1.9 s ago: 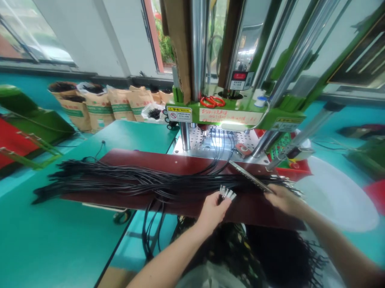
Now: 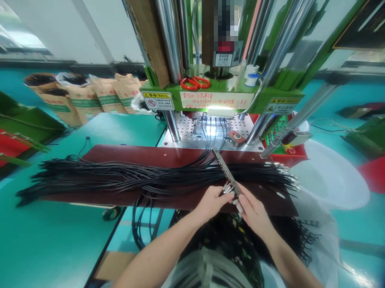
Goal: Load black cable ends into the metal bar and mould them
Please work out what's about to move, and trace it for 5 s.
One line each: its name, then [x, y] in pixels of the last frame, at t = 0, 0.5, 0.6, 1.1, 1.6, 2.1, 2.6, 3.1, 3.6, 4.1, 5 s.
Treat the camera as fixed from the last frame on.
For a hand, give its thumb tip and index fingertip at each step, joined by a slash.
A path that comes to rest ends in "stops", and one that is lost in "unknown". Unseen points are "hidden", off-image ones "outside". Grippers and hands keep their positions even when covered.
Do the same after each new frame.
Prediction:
slotted metal bar: [227, 174] [228, 176] [227, 176] [224, 176] [225, 175] [221, 177] [225, 176] [221, 180] [223, 180] [223, 179] [243, 163]
small bunch of black cables: [223, 196] [219, 192] [219, 192] [217, 192] [214, 194] [213, 195] [214, 195] [211, 198] [211, 198] [211, 197] [229, 184]
left hand: [234, 192]/[231, 202] [230, 187]/[226, 194] [230, 188]/[224, 195] [228, 187]/[223, 195] [218, 179]/[213, 185] [219, 181]/[214, 188] [212, 175]/[212, 184] [212, 176]/[211, 185] [207, 174]/[200, 190] [208, 174]/[198, 189] [205, 158]/[203, 152]
right hand: [239, 194]/[234, 183] [241, 191]/[235, 184] [241, 192]/[234, 184] [236, 196]/[231, 185] [239, 192]/[233, 185] [234, 197]/[229, 187] [239, 193]/[234, 187] [236, 197]/[230, 188] [239, 195]/[233, 188] [238, 196]/[233, 189] [254, 174]/[251, 170]

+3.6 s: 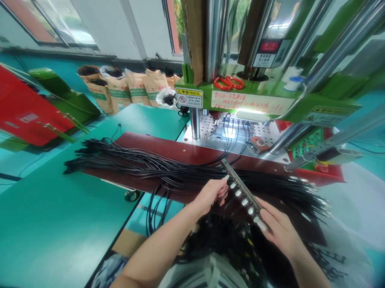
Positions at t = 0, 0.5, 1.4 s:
slotted metal bar: [241, 186] [241, 186] [265, 173]
small bunch of black cables: [227, 203] [228, 203] [246, 192]
left hand: [227, 177]/[217, 192] [228, 178]/[215, 191] [227, 162]/[225, 155]
right hand: [259, 206]/[251, 197] [258, 208]/[250, 198] [277, 188]/[273, 182]

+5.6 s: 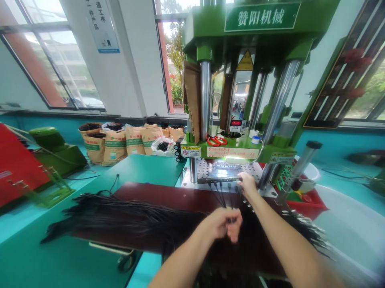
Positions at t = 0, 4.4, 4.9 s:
slotted metal bar: [225, 179] [229, 173] [228, 172]
small bunch of black cables: [228, 208] [228, 198] [227, 198]
left hand: [239, 211]/[238, 223] [216, 173]/[216, 170] [220, 172]/[220, 171]

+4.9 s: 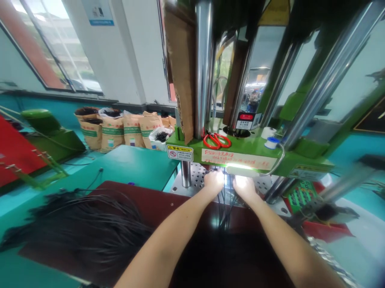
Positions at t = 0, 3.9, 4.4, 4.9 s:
small bunch of black cables: [225, 208] [224, 217] stops
left hand: [219, 177]/[219, 175] [153, 284]/[145, 266] [150, 285]/[144, 271] [149, 285]/[142, 272]

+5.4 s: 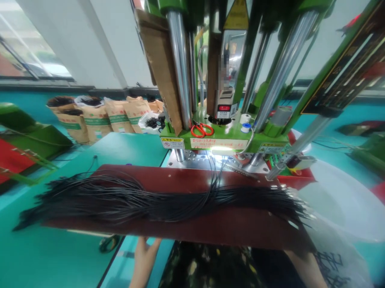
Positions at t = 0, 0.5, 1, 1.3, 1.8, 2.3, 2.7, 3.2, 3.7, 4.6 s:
small bunch of black cables: hidden hidden hidden hidden hidden [274, 249] [283, 262] [278, 254] [275, 252] [264, 285]
left hand: [160, 233]/[153, 227] [163, 230]/[154, 222] [174, 265]/[175, 253] [228, 215]/[225, 201] [226, 197]/[224, 197] [227, 252]/[231, 259] [245, 248]/[247, 249] [234, 204]/[233, 200] [230, 187]/[227, 187] outside

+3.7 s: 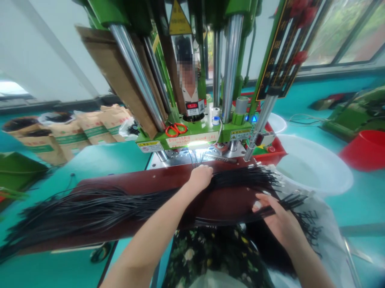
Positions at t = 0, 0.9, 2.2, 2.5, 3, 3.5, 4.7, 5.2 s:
slotted metal bar: [216, 156] [216, 156] [216, 156] [216, 156] [220, 158] [220, 175] stops
small bunch of black cables: [250, 218] [237, 243] [227, 230] [220, 228] [203, 209] [209, 208] [215, 204] [217, 203]
left hand: [211, 174]/[209, 175] [201, 287]/[205, 274] [235, 203]/[238, 215] [227, 200]/[231, 208] [212, 194]/[211, 201] [219, 194]/[218, 202] [220, 187]/[222, 193] [229, 191]/[222, 197]
right hand: [265, 197]/[260, 195] [241, 211]/[231, 212] [221, 205]/[207, 188] [210, 215]/[195, 192] [231, 161]/[225, 160] [230, 186]/[226, 185] [233, 190]/[230, 183] [232, 189]/[228, 184]

